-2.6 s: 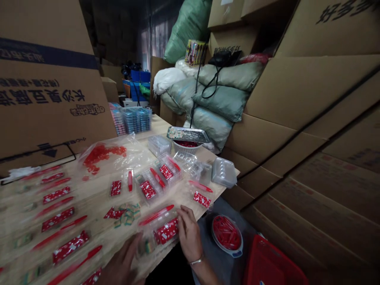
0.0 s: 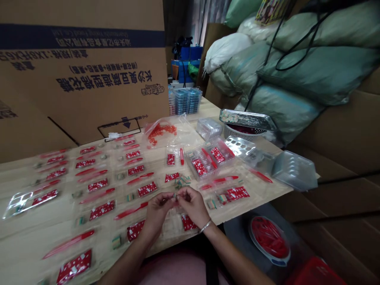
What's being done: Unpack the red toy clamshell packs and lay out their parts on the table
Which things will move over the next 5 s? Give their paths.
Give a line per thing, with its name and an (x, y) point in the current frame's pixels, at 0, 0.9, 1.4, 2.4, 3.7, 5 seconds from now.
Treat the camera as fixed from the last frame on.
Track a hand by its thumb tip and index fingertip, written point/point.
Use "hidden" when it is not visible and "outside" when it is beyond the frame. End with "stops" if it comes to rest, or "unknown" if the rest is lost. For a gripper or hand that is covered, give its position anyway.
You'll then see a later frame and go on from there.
bunch of small green striped pieces: (176, 198) (166, 205) (167, 205) (167, 212) (169, 215) (161, 216)
left hand: (175, 199)/(174, 196) (168, 204)/(165, 201) (169, 208)/(165, 204) (170, 213)/(167, 209) (169, 216)/(167, 211) (163, 218)/(160, 215)
right hand: (176, 198)/(176, 197) (168, 201)/(166, 202) (172, 199)/(171, 201) (173, 211)/(167, 213) (175, 214)/(171, 216) (164, 219)/(162, 220)

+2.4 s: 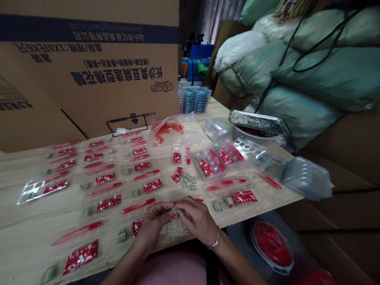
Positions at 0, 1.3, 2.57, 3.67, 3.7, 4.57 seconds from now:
bunch of small green striped pieces: (174, 211) (176, 213) (168, 214) hidden hidden (177, 220)
left hand: (177, 212)/(174, 207) (177, 214)/(174, 209) (170, 216)/(167, 212) (170, 220)/(178, 220) (170, 220)/(178, 220) (175, 216)/(182, 214)
right hand: (181, 210)/(174, 211) (181, 213)/(177, 214) (171, 217)/(169, 217) (175, 236)/(175, 230) (175, 236)/(174, 229) (249, 207)/(241, 204)

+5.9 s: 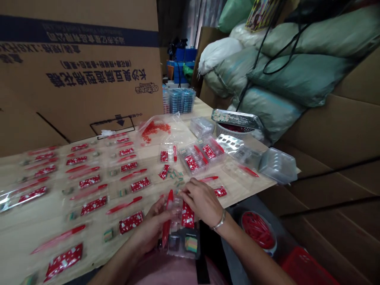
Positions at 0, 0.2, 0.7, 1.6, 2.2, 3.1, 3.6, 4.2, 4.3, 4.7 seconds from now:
clamshell pack with red toy parts: (181, 224) (179, 222) (165, 201) (163, 215) (167, 202) (175, 199) (186, 196) (219, 185) (220, 186) (221, 181)
clamshell pack with red toy parts: (214, 188) (214, 188) (214, 188) (214, 188) (220, 186) stops
clear clamshell tray with red pen: (246, 175) (246, 175) (246, 175) (246, 175) (246, 175) (246, 175) (249, 180) (253, 188) (252, 189) (251, 186)
left hand: (181, 210)/(179, 195) (177, 210)/(174, 192) (156, 196)/(155, 188) (161, 210)/(156, 194) (163, 195)/(158, 182) (162, 183)/(165, 182) (188, 188)/(183, 182) (218, 180)/(209, 172) (216, 183)/(202, 169) (215, 181)/(207, 168)
right hand: (183, 192)/(184, 194) (178, 188)/(178, 188) (200, 195)/(200, 191) (175, 233)/(177, 209) (217, 201)/(212, 196) (240, 184)/(235, 181) (253, 191)/(250, 190) (252, 205)/(251, 200) (250, 204)/(250, 199) (248, 202)/(248, 199)

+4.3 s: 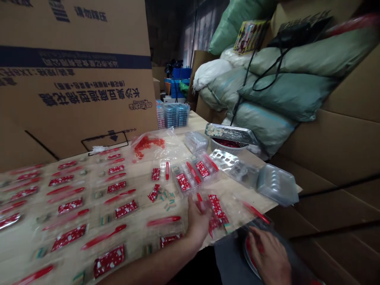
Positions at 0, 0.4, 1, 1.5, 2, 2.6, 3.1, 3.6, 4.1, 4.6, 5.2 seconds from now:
clamshell pack with red toy parts: (164, 234) (164, 234) (184, 226) (187, 222) stops
clamshell pack with red toy parts: (213, 213) (215, 207) (223, 200) stops
clear clamshell tray with red pen: (251, 215) (248, 212) (244, 204) (186, 213) (111, 255) (139, 240) (138, 255) (148, 254) (151, 252) stops
red packet with white dots: (154, 193) (154, 193) (154, 193) (154, 193) (153, 198) (144, 252) (156, 261) stops
left hand: (209, 209)/(194, 192) (209, 207)/(200, 190) (202, 244)/(199, 216) (156, 217)/(161, 206) (92, 262)/(97, 249) (118, 249)/(118, 240) (116, 260)/(119, 248) (129, 255)/(119, 233) (147, 227)/(153, 225) (159, 204)/(165, 202) (157, 224)/(155, 216)
right hand: (248, 236)/(248, 229) (244, 236)/(245, 231) (239, 216)/(240, 213) (198, 243)/(193, 243) (155, 187)/(152, 187) (157, 245)/(153, 240) (174, 241)/(170, 227) (172, 212)/(165, 212) (173, 201)/(168, 198) (168, 197)/(166, 197) (169, 215)/(168, 217)

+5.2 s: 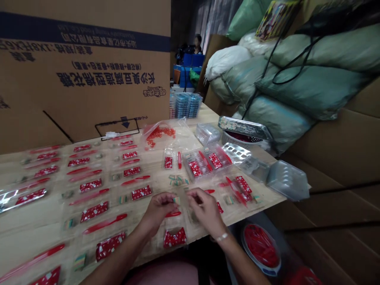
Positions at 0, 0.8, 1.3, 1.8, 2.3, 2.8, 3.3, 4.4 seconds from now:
bunch of small green striped pieces: (176, 200) (151, 213) (159, 217) (153, 219) (152, 215) (147, 219) (157, 210) (141, 214)
left hand: (180, 206)/(176, 199) (156, 211)/(154, 210) (162, 220)/(161, 214) (157, 219)/(154, 215) (158, 219)/(155, 214) (150, 221)/(147, 219) (157, 214)/(156, 209) (144, 215)/(142, 213)
right hand: (192, 199)/(189, 201) (172, 196)/(169, 197) (174, 199)/(170, 201) (182, 189)/(176, 186) (160, 215)/(158, 218) (173, 180)/(172, 182) (159, 215)/(161, 219) (171, 178)/(166, 176)

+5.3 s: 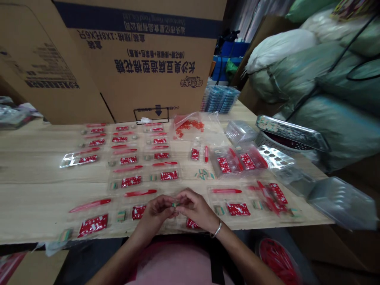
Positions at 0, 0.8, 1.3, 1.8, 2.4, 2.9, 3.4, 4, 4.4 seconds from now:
clamshell pack with red toy parts: (230, 203) (230, 203) (229, 199) (240, 197) stops
clamshell pack with red toy parts: (274, 197) (274, 197) (274, 197) (281, 191) (276, 186) (281, 189) stops
clear clamshell tray with red pen: (187, 218) (191, 210) (187, 210) (202, 204) (231, 191) (236, 192) stops
red packet with white dots: (192, 223) (192, 223) (192, 223) (209, 211) (240, 199) (244, 197) (241, 199) stops
small clear tray with red packet and pen: (199, 154) (199, 154) (199, 154) (199, 154) (199, 154) (199, 154) (199, 154) (197, 151) (190, 152)
bunch of small green striped pieces: (175, 204) hidden hidden hidden hidden (227, 198) stops
pile of loose green pieces: (204, 174) (204, 174) (204, 174) (204, 174) (204, 174) (204, 174) (197, 176) (193, 187) (191, 186)
left hand: (179, 209)/(176, 204) (165, 219)/(172, 205) (176, 219)/(190, 197) (199, 215)/(206, 190) (237, 206)/(238, 186) (193, 202)/(196, 186) (170, 193)/(173, 183) (196, 163)/(196, 164) (193, 169)/(194, 170)
right hand: (176, 209)/(175, 202) (171, 218)/(169, 216) (225, 209)/(221, 195) (268, 201)/(277, 191) (272, 195)/(284, 185) (232, 212)/(230, 207) (196, 181)/(192, 172) (194, 191)/(191, 183) (191, 180)/(196, 171)

